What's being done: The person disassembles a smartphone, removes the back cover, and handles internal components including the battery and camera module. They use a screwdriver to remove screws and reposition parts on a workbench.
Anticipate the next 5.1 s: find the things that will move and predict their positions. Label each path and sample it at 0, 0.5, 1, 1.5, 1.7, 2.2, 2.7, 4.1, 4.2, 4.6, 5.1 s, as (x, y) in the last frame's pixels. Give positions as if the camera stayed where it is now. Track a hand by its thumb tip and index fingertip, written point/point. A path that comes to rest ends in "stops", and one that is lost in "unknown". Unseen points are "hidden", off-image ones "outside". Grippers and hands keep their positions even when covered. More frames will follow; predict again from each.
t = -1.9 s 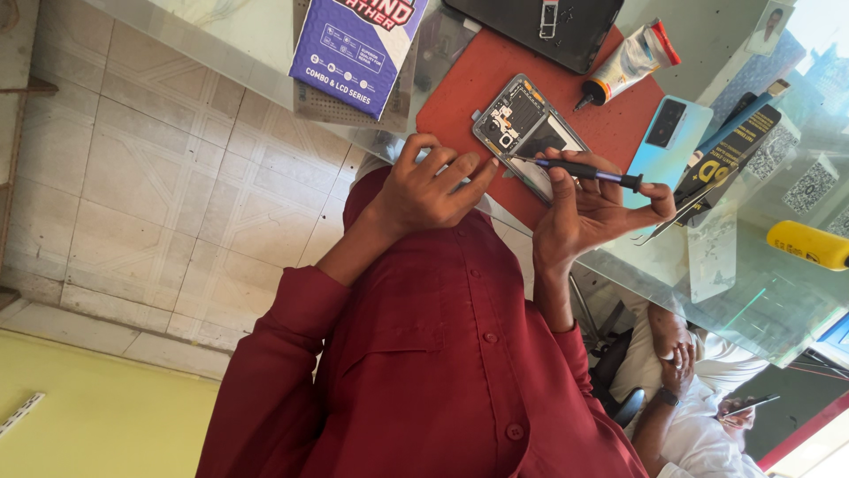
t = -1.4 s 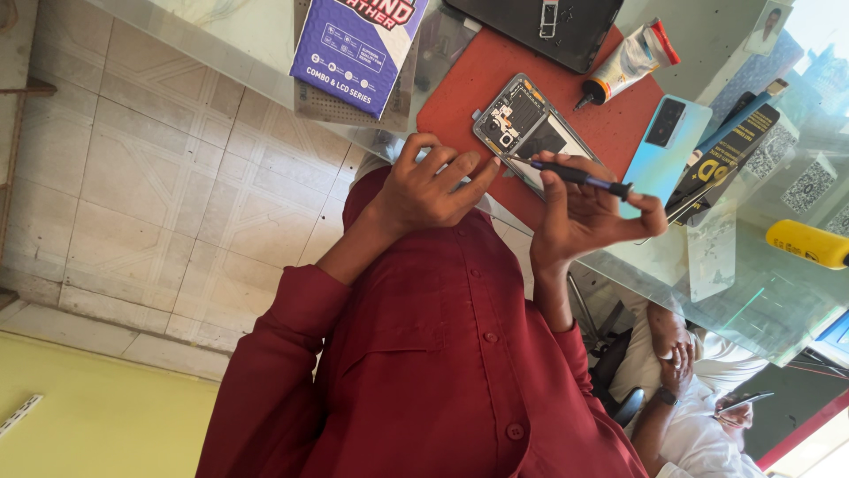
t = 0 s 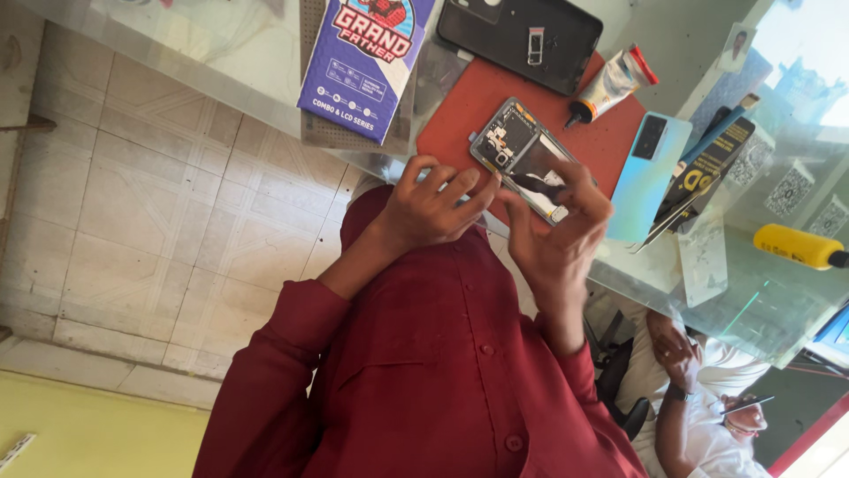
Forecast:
blue and black precision screwdriver: (540, 187) (538, 193) (536, 192) (584, 166) (645, 93) (631, 52) (632, 52) (559, 158) (559, 159) (556, 159) (524, 167)
left hand: (486, 196)/(502, 174) (488, 198)/(501, 175) (486, 197)/(502, 175) (488, 194)/(504, 171) (488, 192)/(504, 170) (488, 191)/(502, 172) (491, 192)/(503, 171) (481, 195)/(477, 174) (480, 196)/(476, 175) (481, 196)/(476, 176) (484, 195)/(481, 169)
right hand: (511, 182)/(566, 195) (498, 186)/(570, 203) (509, 186)/(565, 202) (562, 163)/(635, 174) (623, 91)/(716, 111) (613, 54)/(693, 64) (612, 53)/(690, 66) (541, 158)/(625, 162) (541, 158)/(623, 161) (538, 158)/(616, 165) (494, 174)/(557, 174)

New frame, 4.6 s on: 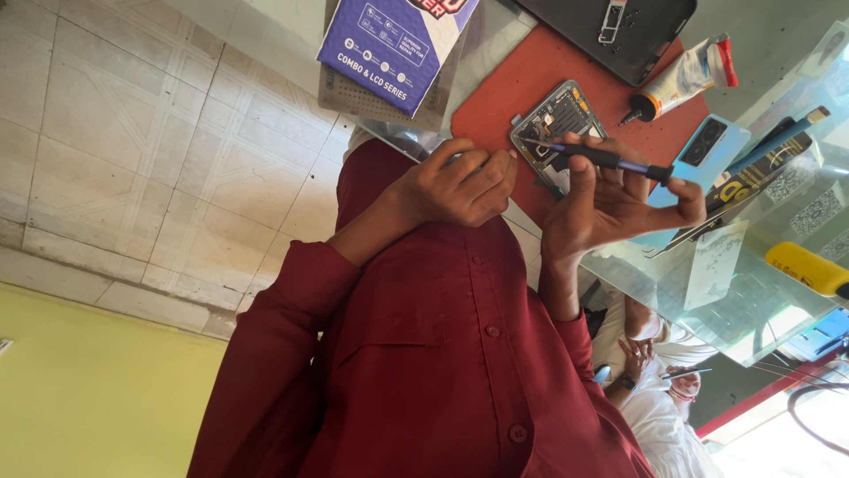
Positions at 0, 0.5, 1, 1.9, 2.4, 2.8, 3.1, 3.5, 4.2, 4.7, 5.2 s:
blue and black precision screwdriver: (600, 158) (566, 167) (564, 160) (566, 160) (723, 62) (712, 50) (717, 68) (631, 139) stops
left hand: (506, 183)/(504, 159) (509, 181)/(511, 152) (509, 177)/(519, 144) stops
right hand: (579, 152)/(666, 177) (529, 166)/(604, 184) (529, 153)/(600, 174) (542, 151)/(609, 176) (697, 50)/(786, 99) (688, 40)/(776, 82) (693, 57)/(795, 100) (629, 135)/(728, 150) (619, 135)/(701, 152) stops

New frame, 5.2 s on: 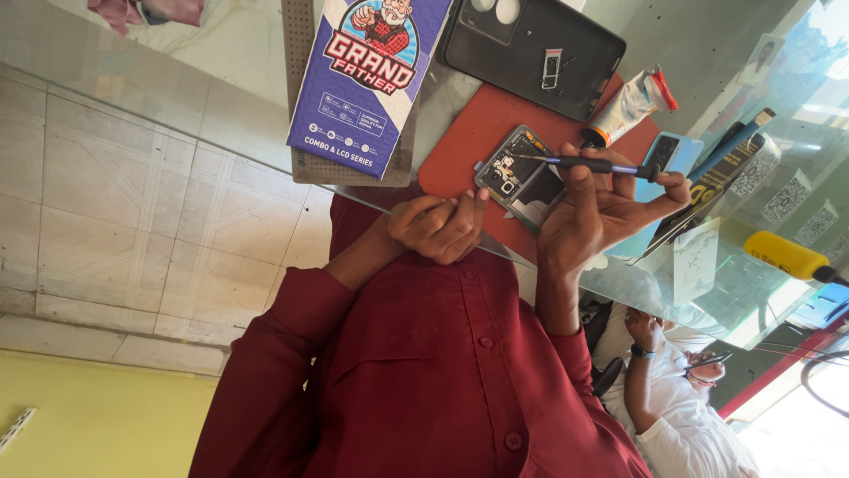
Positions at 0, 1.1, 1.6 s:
blue and black precision screwdriver: (589, 163) (550, 191) (553, 174)
right hand: (581, 164)/(660, 171) (537, 188)/(592, 219) (521, 177)/(594, 196)

